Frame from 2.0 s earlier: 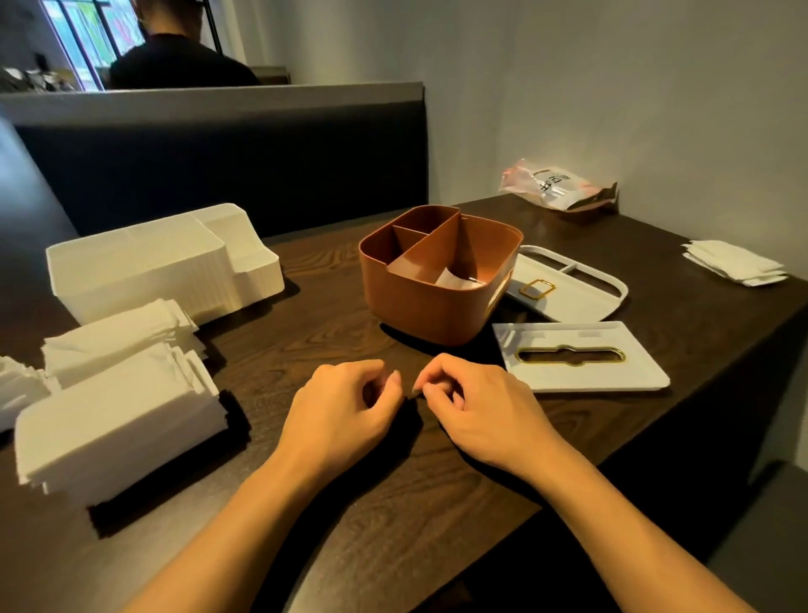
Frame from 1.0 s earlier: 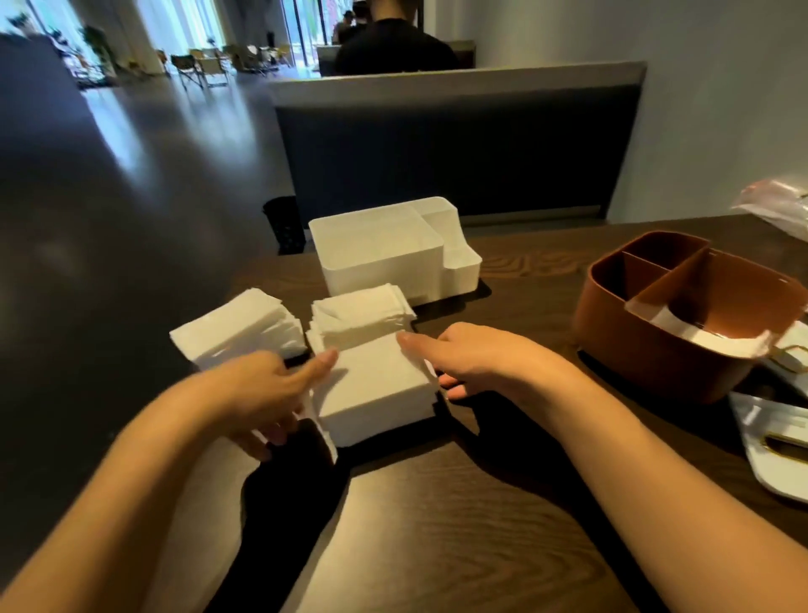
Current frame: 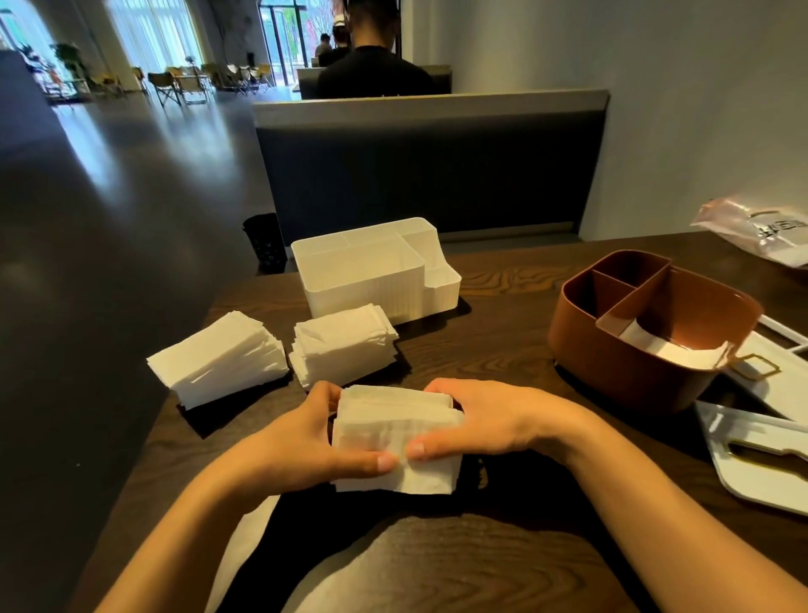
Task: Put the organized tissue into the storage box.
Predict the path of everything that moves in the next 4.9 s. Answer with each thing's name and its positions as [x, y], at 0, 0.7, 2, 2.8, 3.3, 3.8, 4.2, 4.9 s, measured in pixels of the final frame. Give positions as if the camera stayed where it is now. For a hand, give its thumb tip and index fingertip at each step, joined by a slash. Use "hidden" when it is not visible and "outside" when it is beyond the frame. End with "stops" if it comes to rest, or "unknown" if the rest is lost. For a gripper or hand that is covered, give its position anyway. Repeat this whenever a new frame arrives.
stack of white tissues: [396, 437] [460, 428] [702, 313] [669, 344] [666, 350] [669, 351] [646, 344] [646, 344]
left hand: [395, 458]/[361, 401] [470, 481]/[450, 395] [680, 268]/[637, 266] [642, 331]/[610, 289] [639, 317]/[611, 291] [643, 325]/[606, 305] [610, 291]/[599, 292] [313, 299]/[321, 289]
right hand: [411, 447]/[413, 418] [467, 479]/[453, 380] [696, 290]/[684, 309] [650, 345]/[644, 361] [685, 362]/[674, 363] [669, 359]/[672, 375] [634, 298]/[665, 304] [357, 351]/[349, 301]

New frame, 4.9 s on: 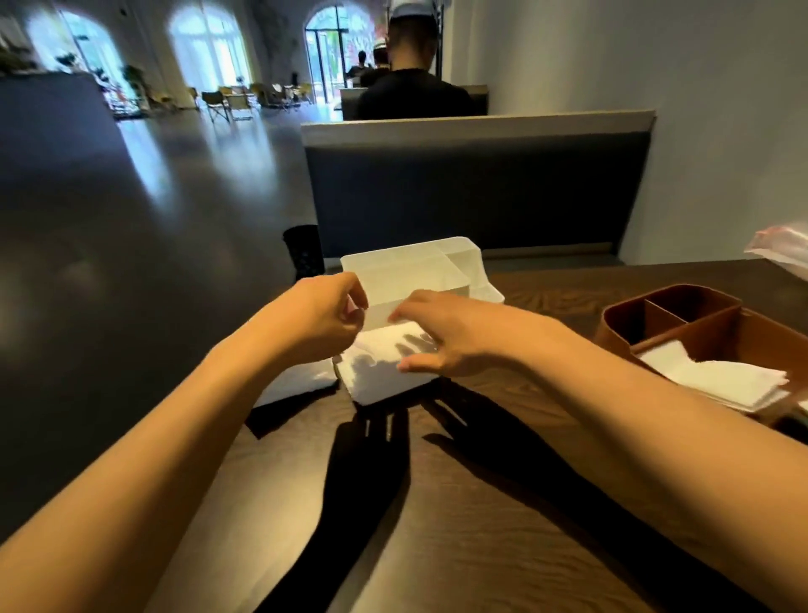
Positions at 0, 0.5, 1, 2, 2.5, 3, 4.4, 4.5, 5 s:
stack of white tissues: [383, 361] [383, 361] [387, 370] [438, 394] [521, 357] [773, 298] [704, 378] [704, 379] [726, 362]
stack of white tissues: [297, 380] [297, 380] [289, 372] [326, 392] [389, 398] [481, 395] [491, 393] [493, 392] [504, 391]
left hand: [360, 313]/[366, 304] [312, 313]/[321, 307] [301, 327]/[279, 325] [327, 352]/[328, 373] [406, 359]/[398, 381] [513, 357]/[484, 374] [526, 349]/[496, 381] [531, 352]/[500, 382] [574, 379]/[504, 388]
right hand: [400, 364]/[392, 316] [358, 347]/[364, 345] [370, 364]/[375, 345] [399, 379]/[438, 392] [491, 335]/[491, 342] [754, 269]/[741, 283] [704, 357]/[713, 360] [724, 371]/[717, 368] [697, 293]/[708, 302]

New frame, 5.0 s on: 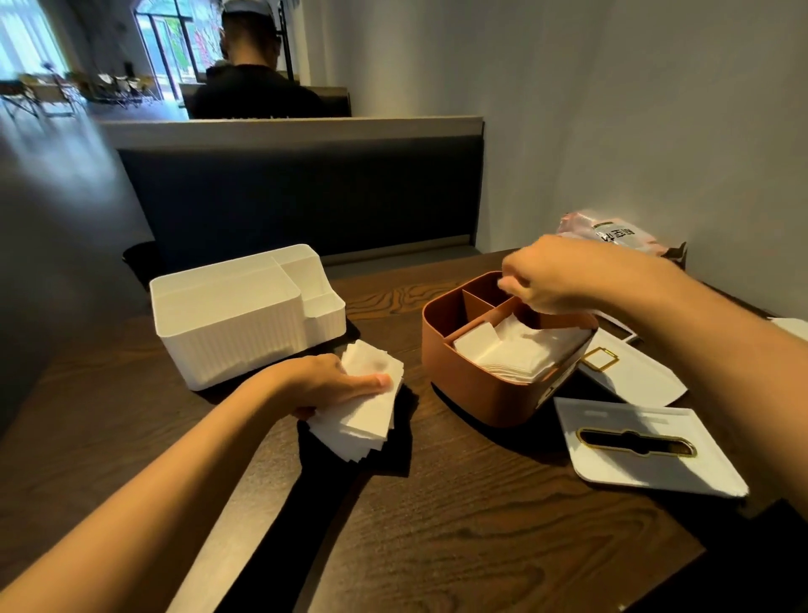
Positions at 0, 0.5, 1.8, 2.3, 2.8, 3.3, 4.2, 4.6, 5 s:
stack of white tissues: [359, 399] [330, 378] [190, 283] [201, 312] [199, 311] hidden hidden hidden hidden
left hand: [403, 380]/[353, 399] [352, 346]/[343, 365] [166, 266]/[162, 300] [181, 300]/[150, 316] [193, 320]/[188, 307] [220, 275]/[221, 264] [658, 316]/[648, 317] [723, 358]/[712, 356] [720, 368]/[706, 371]
right hand: [498, 282]/[509, 289] [368, 323]/[375, 324] [177, 273]/[202, 276] [196, 306]/[217, 306] [195, 334]/[207, 326] [233, 281]/[241, 291] [701, 318]/[698, 311] [769, 346]/[805, 320] [776, 346]/outside

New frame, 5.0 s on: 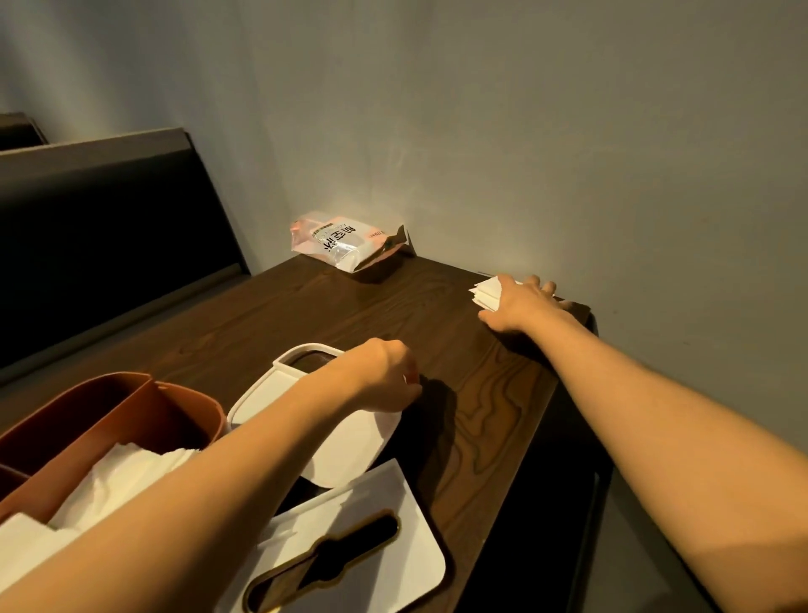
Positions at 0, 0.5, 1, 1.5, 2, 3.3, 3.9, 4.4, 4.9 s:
small stack of white tissues: [500, 293] [472, 299] [448, 295] [160, 288] outside hidden hidden hidden hidden
left hand: [420, 381]/[417, 384] [417, 373]/[415, 378] [407, 348]/[403, 348] [250, 282]/[269, 296] outside outside outside unknown
right hand: [480, 318]/[502, 283] [467, 315]/[488, 295] [443, 312]/[460, 302] [238, 343]/[222, 241] outside outside outside outside outside

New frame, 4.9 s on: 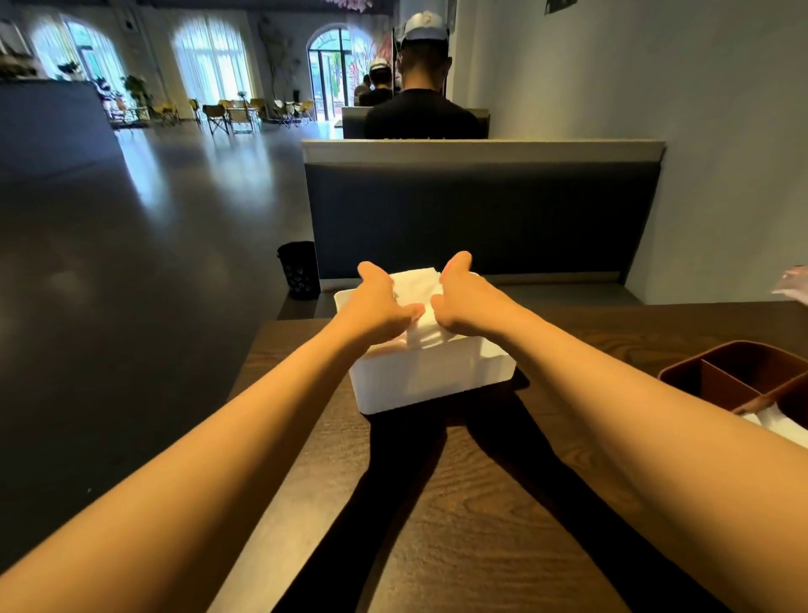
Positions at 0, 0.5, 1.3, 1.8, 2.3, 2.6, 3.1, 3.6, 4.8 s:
small stack of white tissues: [418, 307] [425, 324] hidden hidden hidden hidden hidden hidden hidden
rectangular white lid with long gold slot: outside outside outside outside outside outside outside outside [598, 413]
left hand: [421, 310]/[387, 280] [416, 342]/[416, 342] unknown
right hand: [444, 299]/[456, 272] [452, 332]/[437, 318] unknown

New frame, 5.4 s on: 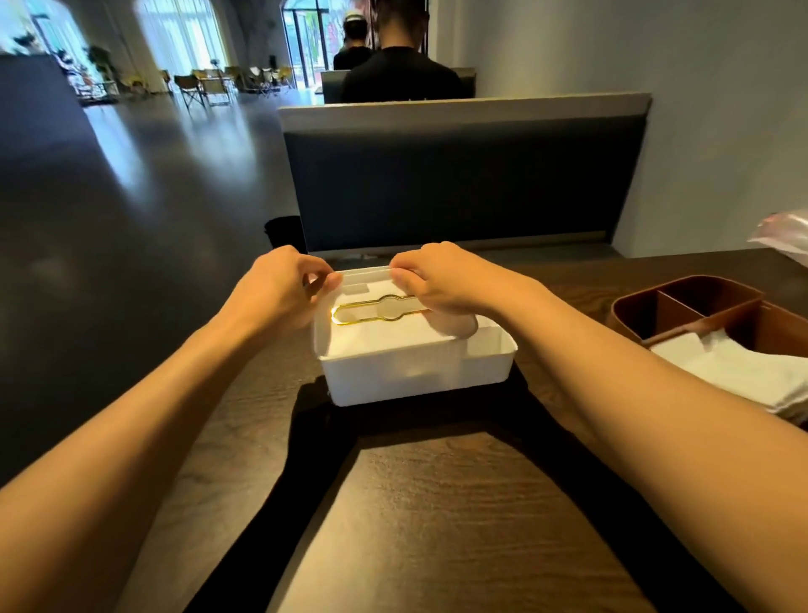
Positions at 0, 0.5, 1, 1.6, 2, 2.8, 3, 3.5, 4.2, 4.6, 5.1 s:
rectangular white lid with long gold slot: [391, 311] [393, 311] [391, 319] [389, 318] [333, 308] stops
rounded white lid with gold buckle and cutouts: outside outside outside outside outside outside outside outside outside [789, 332] [739, 338]
left hand: [340, 274]/[334, 275] [345, 275]/[341, 275] [343, 287]/[343, 286] [342, 280]/[343, 279] [483, 264]/[481, 262] outside/[806, 377] [800, 394]/[800, 368] outside outside [725, 276]/[707, 224] [674, 313]/[665, 303]
right hand: [396, 272]/[395, 290] [396, 274]/[405, 275] [396, 288]/[405, 301] [399, 281]/[407, 296] [505, 279]/[501, 283] outside/[802, 382] [801, 371]/[784, 385] outside outside outside [752, 307]/[745, 302]

